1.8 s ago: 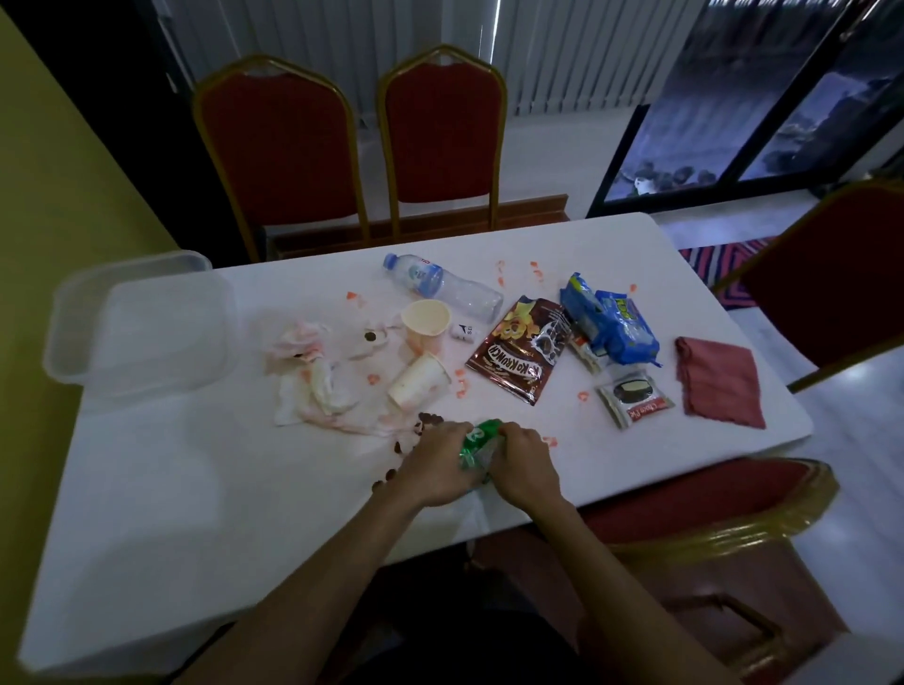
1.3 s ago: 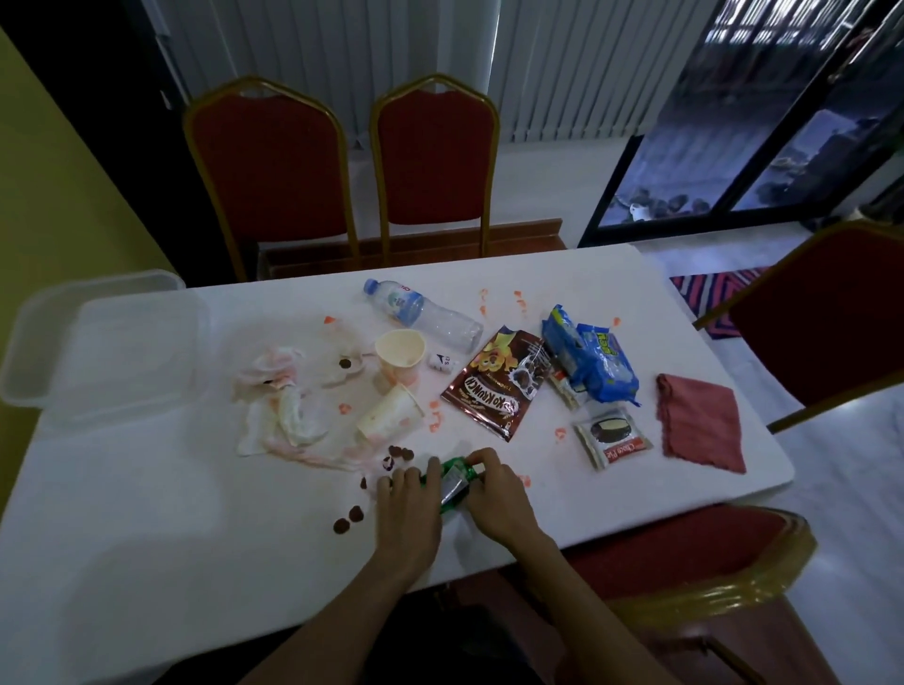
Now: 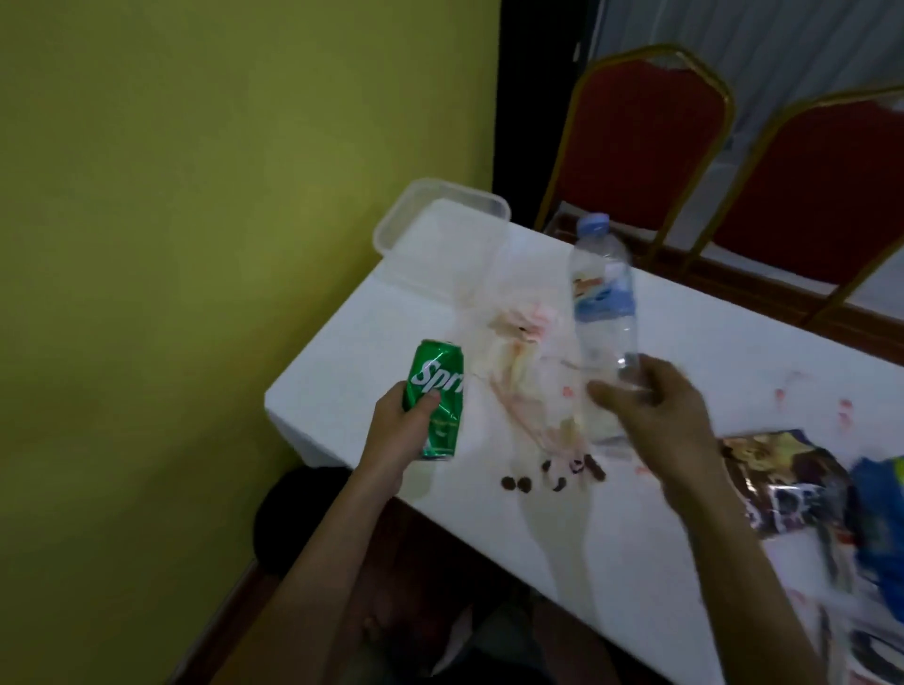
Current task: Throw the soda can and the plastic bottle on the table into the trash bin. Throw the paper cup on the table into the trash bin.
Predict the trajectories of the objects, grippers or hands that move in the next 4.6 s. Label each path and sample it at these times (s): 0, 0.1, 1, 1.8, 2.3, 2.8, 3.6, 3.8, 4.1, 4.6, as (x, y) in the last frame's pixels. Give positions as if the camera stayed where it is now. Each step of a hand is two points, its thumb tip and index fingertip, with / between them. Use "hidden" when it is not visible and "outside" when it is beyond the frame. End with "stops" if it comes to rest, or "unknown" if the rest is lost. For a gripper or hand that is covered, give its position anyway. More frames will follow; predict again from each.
green Sprite can: (436, 397) (390, 405) (238, 559) (240, 524) hidden hidden hidden hidden hidden hidden
clear plastic water bottle: (605, 322) (471, 371) (254, 537) (259, 528) hidden hidden hidden hidden hidden hidden
white paper cup: (607, 428) (607, 428) (607, 428) (607, 428) (607, 428) (607, 428) (607, 428) (603, 431) (573, 389) (349, 424)
pink-stained paper cup: (650, 382) (650, 382) (650, 382) (650, 382) (650, 382) (650, 382) (650, 382) (645, 393) (659, 384) (415, 425)
left hand: (434, 393)/(437, 386) (389, 400)/(392, 393) (249, 551)/(251, 554) (246, 537)/(251, 523) (279, 481)/(298, 464) (475, 444)/(494, 430) (601, 450)/(594, 412) (606, 461)/(580, 427) (588, 419)/(562, 399) (367, 451)/(334, 431)
right hand: (593, 383)/(620, 358) (466, 424)/(495, 393) (253, 548)/(283, 540) (277, 522)/(283, 516) (320, 503)/(326, 484) (518, 465)/(519, 448) (665, 426)/(677, 385) (649, 416)/(656, 410) (659, 400)/(668, 403) (405, 445)/(422, 443)

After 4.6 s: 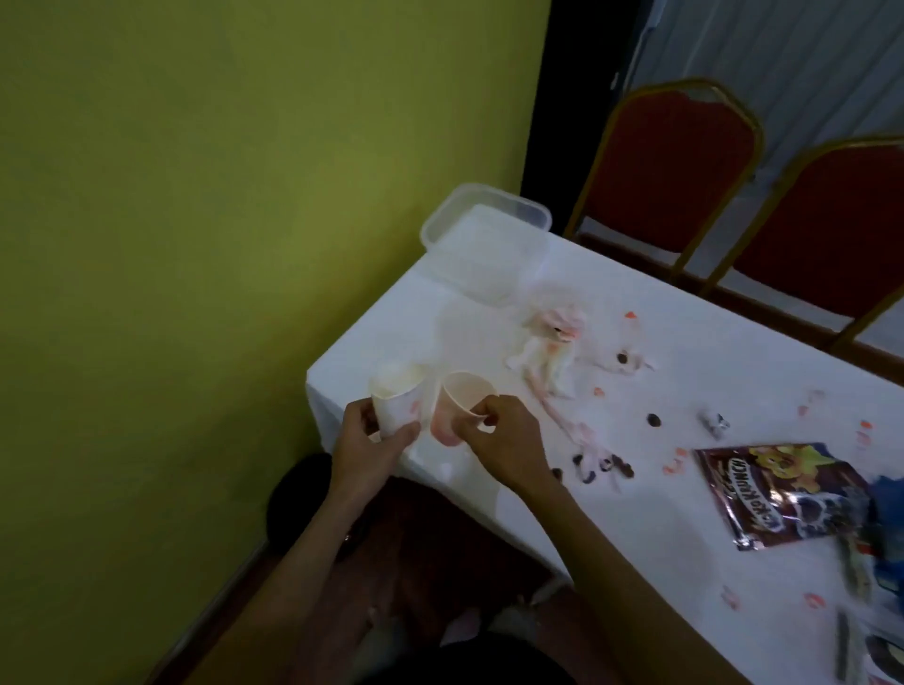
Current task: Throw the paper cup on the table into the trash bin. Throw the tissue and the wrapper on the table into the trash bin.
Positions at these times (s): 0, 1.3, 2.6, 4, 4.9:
white paper cup: (400, 400) (287, 509) hidden hidden hidden
pink-stained paper cup: (460, 407) (310, 492) hidden hidden hidden
left hand: (420, 424)/(387, 404) (300, 524)/(287, 518) (453, 434)/(470, 426) (645, 412)/(656, 410) (562, 357)/(565, 328)
right hand: (456, 421)/(469, 422) (309, 512)/(319, 510) (485, 446)/(481, 450) (724, 446)/(728, 441) (631, 364)/(637, 357)

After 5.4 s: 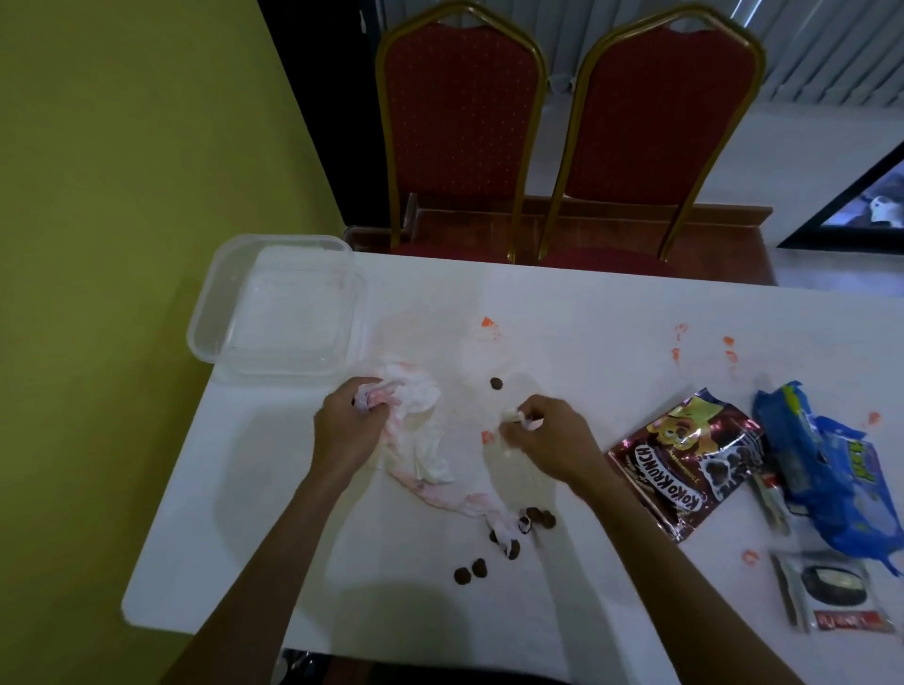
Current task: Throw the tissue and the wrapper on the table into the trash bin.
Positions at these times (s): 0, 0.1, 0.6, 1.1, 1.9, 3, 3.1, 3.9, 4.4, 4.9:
large stained white tissue: (414, 431) (421, 446) (430, 457) (555, 438) (628, 461) (690, 518) (693, 523) (508, 597) outside outside
small white tissue scrap: (520, 422) (493, 458) hidden hidden hidden hidden hidden hidden hidden hidden
Choco Pie packet: (833, 592) (833, 592) (833, 592) (833, 592) (833, 592) (812, 583) (816, 591) (838, 598) stops
left hand: (384, 404)/(384, 386) (398, 432)/(397, 412) (420, 465)/(419, 463) (570, 481)/(574, 445) (682, 511)/(658, 468) (756, 600)/(740, 544) (761, 607)/(749, 554) outside/(556, 656) outside outside
right hand: (503, 425)/(516, 430) (474, 463)/(487, 463) (442, 482)/(450, 479) (547, 468)/(576, 485) (707, 459)/(727, 447) (843, 605)/(845, 591) (850, 601)/(850, 587) (575, 641)/(554, 574) outside outside

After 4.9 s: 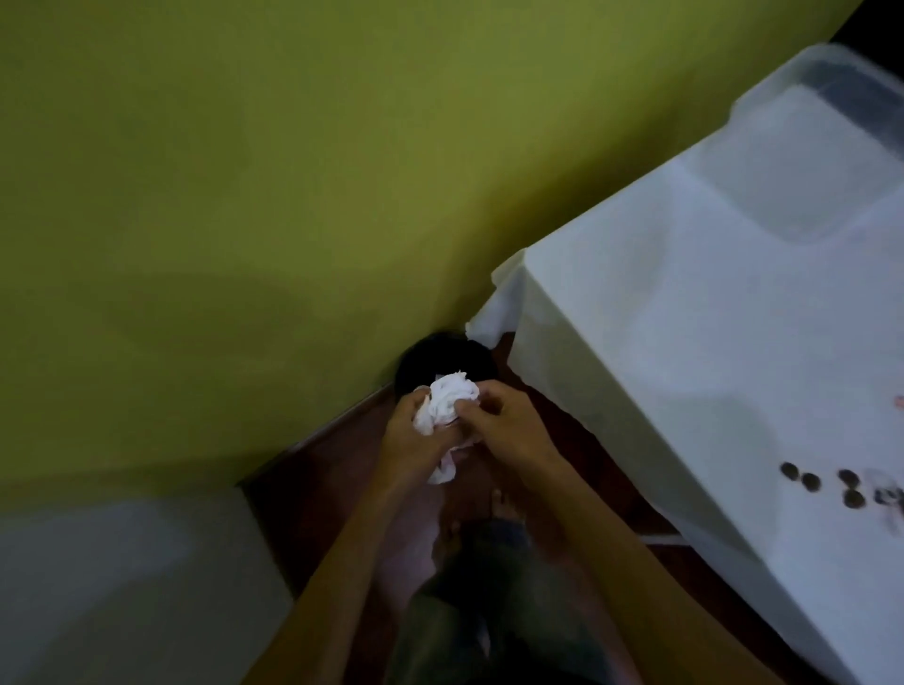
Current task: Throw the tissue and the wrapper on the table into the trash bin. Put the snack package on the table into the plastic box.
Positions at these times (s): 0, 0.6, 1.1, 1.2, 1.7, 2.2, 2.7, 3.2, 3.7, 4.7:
left hand: (468, 425)/(444, 401) (446, 404)/(444, 399) (449, 407)/(438, 386) (444, 405)/(440, 386) (515, 410)/(524, 388) (752, 513)/(786, 505) outside outside outside (842, 190)/(826, 188)
right hand: (459, 405)/(455, 399) (453, 386)/(451, 394) (471, 388)/(474, 383) (472, 388)/(472, 385) (548, 399)/(541, 394) (891, 554)/(868, 535) outside outside outside outside

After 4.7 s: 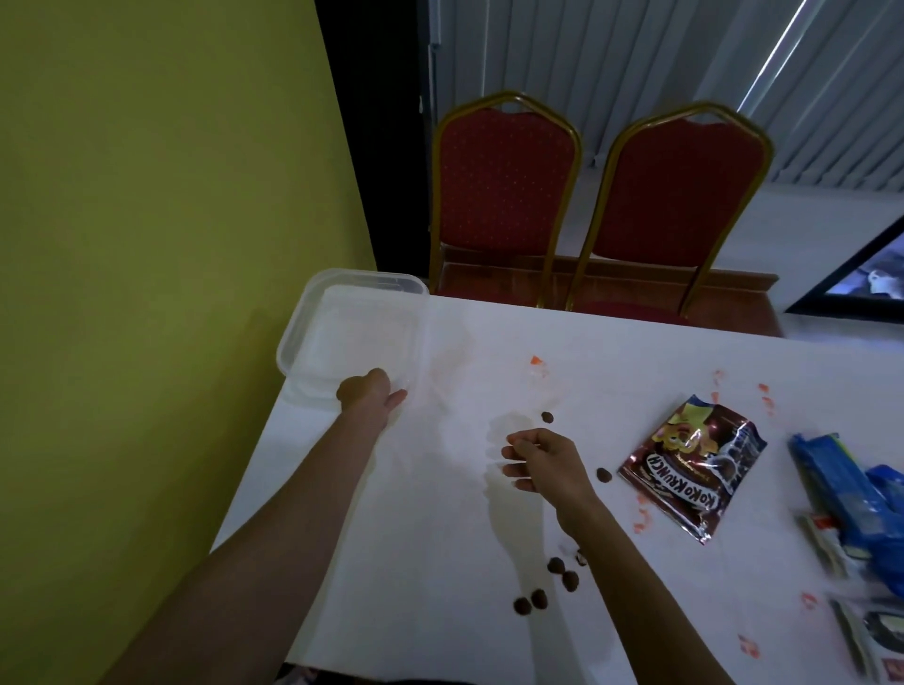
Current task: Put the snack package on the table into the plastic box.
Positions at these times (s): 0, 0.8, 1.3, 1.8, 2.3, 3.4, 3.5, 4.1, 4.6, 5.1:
clear plastic box: (355, 333) (478, 487) (466, 492) stops
brown Koko Krunch bag: (694, 465) (694, 465) (694, 465) (694, 465) (694, 458) (549, 403) (515, 423) (462, 459) (464, 476) (460, 473)
left hand: (381, 379)/(375, 378) (399, 524)/(404, 516) (404, 514)/(388, 493) (612, 482)/(616, 452) (712, 491)/(708, 469) (522, 431)/(524, 414) (483, 453)/(483, 429) (435, 463)/(429, 440) (488, 496)/(467, 443) (476, 499)/(487, 443)
right hand: (520, 442)/(508, 443) (552, 466)/(543, 474) (535, 514)/(538, 503) (643, 489)/(641, 480) (751, 483)/(760, 486) (593, 441)/(581, 453) (568, 445)/(557, 447) (504, 482)/(505, 474) (495, 495)/(514, 462) (505, 504)/(503, 493)

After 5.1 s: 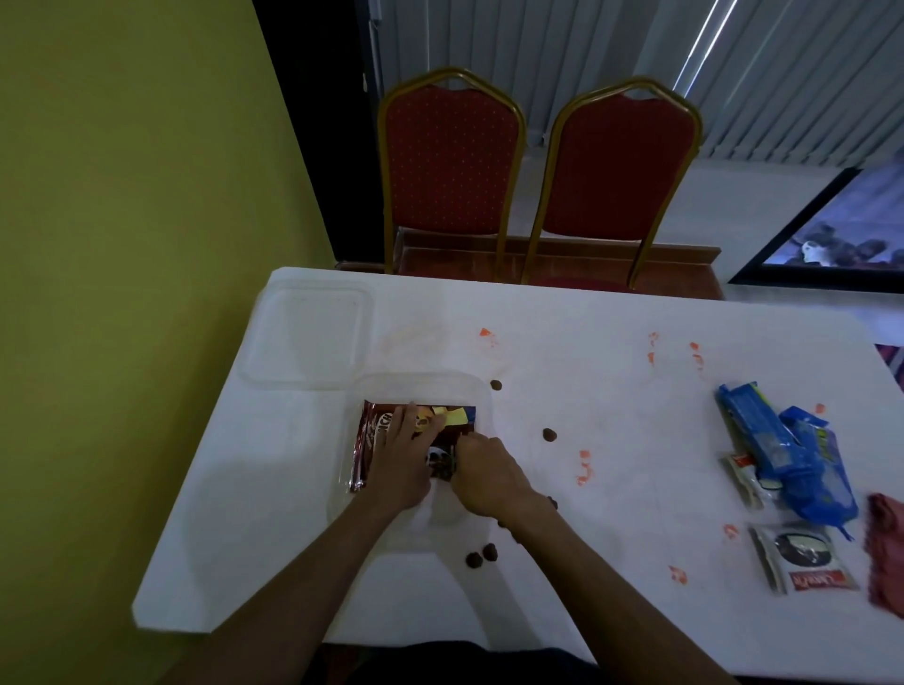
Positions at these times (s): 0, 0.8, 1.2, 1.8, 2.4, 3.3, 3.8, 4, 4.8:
Choco Pie packet: (802, 558) (802, 558) (802, 558) (802, 558) (802, 558) (786, 556) (706, 467) (673, 451) (514, 395)
slim blue snack pack: (761, 429) (761, 429) (761, 429) (761, 429) (761, 429) (761, 429) (757, 417) (745, 421) (518, 440)
left hand: (428, 466)/(437, 411) (423, 467)/(408, 412) (425, 457)/(416, 399) (468, 434)/(465, 391) (666, 454)/(672, 427) (792, 533)/(768, 505) (723, 474)/(699, 464) (687, 462)/(668, 455) (512, 399)/(511, 390)
right hand: (452, 465)/(450, 456) (471, 475)/(489, 436) (480, 476)/(491, 443) (494, 438)/(500, 419) (679, 454)/(677, 436) (808, 550)/(817, 563) (777, 442)/(805, 438) (754, 449)/(782, 453) (531, 432)/(538, 416)

